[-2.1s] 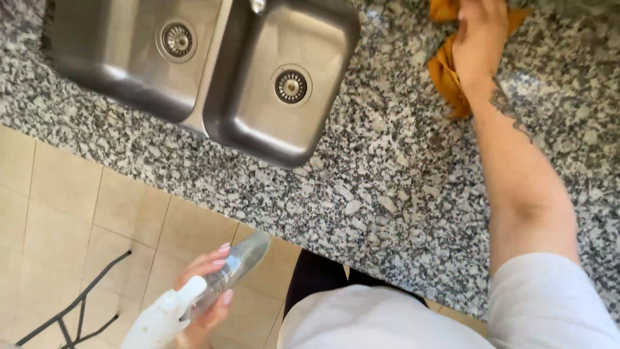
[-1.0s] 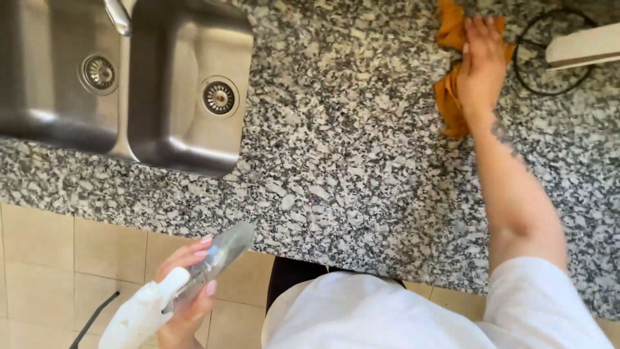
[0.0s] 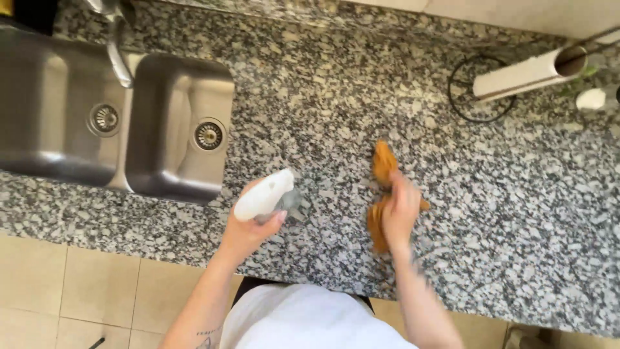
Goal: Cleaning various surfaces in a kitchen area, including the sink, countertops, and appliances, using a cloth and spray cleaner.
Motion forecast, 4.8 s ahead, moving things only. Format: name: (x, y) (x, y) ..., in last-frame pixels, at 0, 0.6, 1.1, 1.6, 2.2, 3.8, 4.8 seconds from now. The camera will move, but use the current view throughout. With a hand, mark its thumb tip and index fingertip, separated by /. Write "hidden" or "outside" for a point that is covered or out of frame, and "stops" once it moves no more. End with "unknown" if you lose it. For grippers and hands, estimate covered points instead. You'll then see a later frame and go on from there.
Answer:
orange cleaning cloth: (385, 199) (264, 2) (374, 88) (234, 27) (166, 13) hidden (255, 45)
clear spray bottle with white trigger: (273, 199) (117, 230) (119, 223) (92, 234) (81, 230) (53, 209) (47, 246)
left hand: (282, 217)/(269, 183) (122, 236)/(121, 217) (133, 231)/(129, 209) (104, 238)/(103, 218) (95, 236)/(90, 217) (35, 226)/(65, 210) (56, 257)/(55, 232)
right hand: (404, 193)/(398, 173) (262, 15)/outside (391, 57)/(404, 56) (214, 26)/(226, 13) (156, 30)/(133, 4) unknown

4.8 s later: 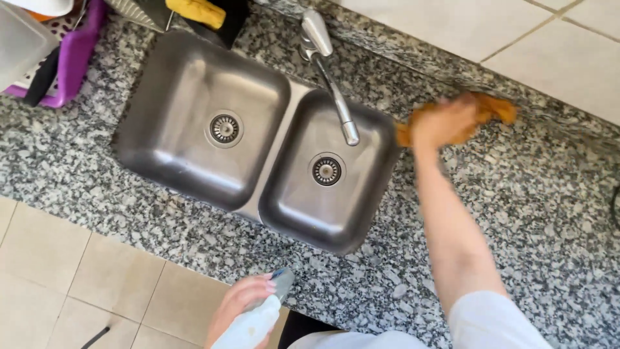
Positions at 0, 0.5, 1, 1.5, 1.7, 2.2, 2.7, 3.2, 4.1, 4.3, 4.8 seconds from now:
orange cleaning cloth: (460, 116) (368, 102) (323, 109) (355, 75) (366, 87) (334, 153) (467, 236) (329, 117) (332, 149) (459, 220) (502, 250)
clear spray bottle with white trigger: (263, 308) (240, 330) (230, 340) outside outside outside outside outside outside outside outside
left hand: (268, 321)/(275, 294) (250, 331)/(255, 311) outside/(245, 319) outside outside outside outside outside outside outside outside
right hand: (457, 107)/(492, 103) (385, 71)/(375, 61) (325, 99)/(341, 92) (326, 66)/(331, 58) (338, 80)/(340, 83) (329, 130)/(343, 131) (483, 253)/(492, 226) (334, 132)/(333, 134) (342, 113)/(355, 115) (512, 201)/(492, 184) (492, 254)/(484, 233)

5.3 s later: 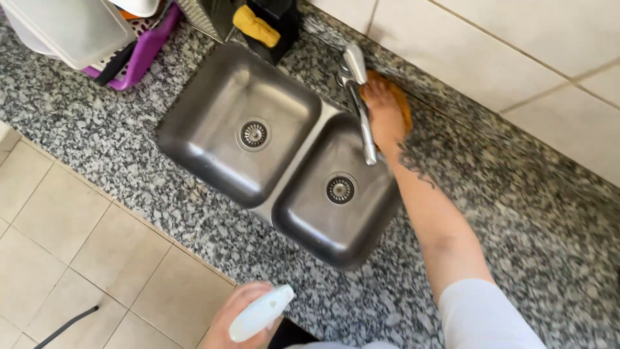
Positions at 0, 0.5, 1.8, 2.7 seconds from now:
orange cleaning cloth: (392, 100) (383, 125) outside (570, 252)
clear spray bottle with white trigger: (263, 312) (252, 310) (472, 186) (471, 115)
left hand: (273, 322)/(272, 292) (254, 328)/(258, 294) (473, 212)/(458, 179) (410, 156)/(412, 156)
right hand: (377, 105)/(371, 85) (394, 110)/(384, 101) outside (562, 243)/(590, 237)

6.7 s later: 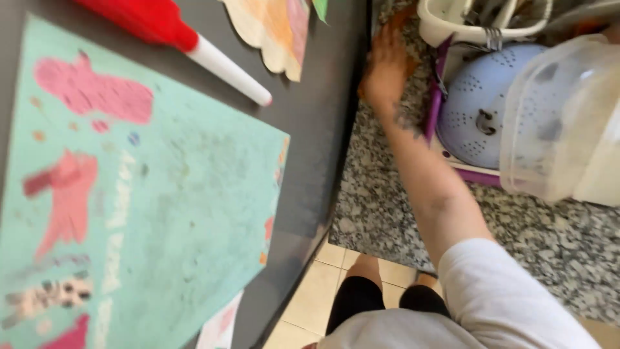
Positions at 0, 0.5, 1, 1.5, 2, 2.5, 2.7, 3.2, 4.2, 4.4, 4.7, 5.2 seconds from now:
orange cleaning cloth: (389, 58) (367, 240) outside outside outside outside outside outside hidden hidden hidden outside
right hand: (373, 55)/(377, 31) (384, 267)/(363, 250) outside outside outside outside outside outside outside outside outside outside

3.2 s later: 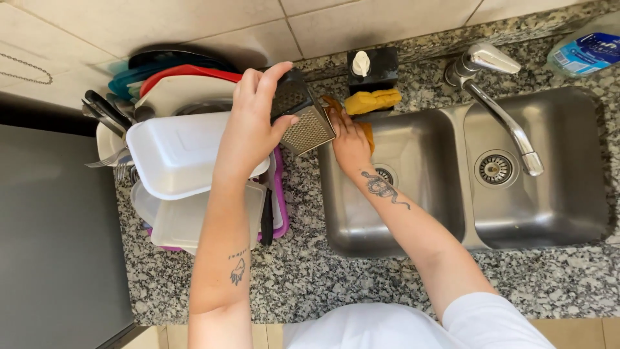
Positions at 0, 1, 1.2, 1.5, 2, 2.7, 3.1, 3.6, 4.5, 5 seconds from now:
orange cleaning cloth: (354, 128) hidden hidden hidden (424, 81) (499, 172) (547, 257) (579, 260) (543, 154) (536, 166)
metal box grater with black handle: (300, 114) (285, 105) stops
black soap dispenser caddy with yellow sponge: (372, 83) (377, 75) (382, 77) (394, 70) (384, 57) (391, 79) stops
chrome faucet: (489, 103) (489, 103) (489, 103) (489, 103) (489, 103) (489, 103) (494, 108) (520, 111) (497, 101) (516, 104)
left hand: (294, 119)/(288, 67) (365, 84)/(345, 31) (383, 84)/(370, 43) (396, 69)/(388, 26) (386, 61)/(368, 21) (395, 81)/(383, 42) (493, 72)/(506, 41) (528, 86)/(544, 42) (518, 155)/(507, 143) (534, 48)/(493, 50)
right hand: (338, 132)/(333, 111) (338, 104)/(342, 90) (342, 101)/(345, 87) (350, 99)/(352, 84) (414, 95)/(416, 68) (502, 169)/(503, 162) (555, 237)/(538, 227) (568, 295)/(560, 238) (543, 137)/(546, 137) (531, 164)/(535, 158)

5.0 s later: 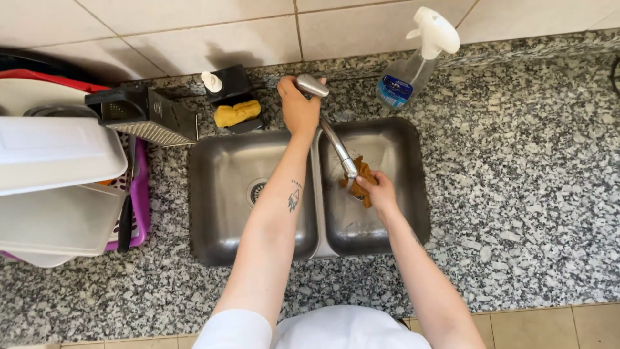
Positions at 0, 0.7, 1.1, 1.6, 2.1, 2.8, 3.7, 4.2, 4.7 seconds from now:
orange cleaning cloth: (360, 181) (360, 186) (359, 188) (362, 178) (349, 187) (341, 186) (379, 212) (360, 206) (369, 244)
left hand: (325, 82)/(297, 80) (346, 164)/(349, 161) (351, 180)/(354, 172) (364, 188)/(361, 174) (364, 191)/(356, 175) (305, 136)/(303, 112) (361, 215)/(370, 197) (346, 208)/(337, 189) (364, 218)/(382, 212)
right hand: (354, 179)/(362, 175) (353, 176)/(354, 175) (363, 176)/(370, 178) (371, 156)/(366, 164) (351, 190)/(354, 174) (333, 191)/(346, 187) (387, 241)/(407, 210) (368, 209)/(365, 195) (347, 243)/(361, 236)

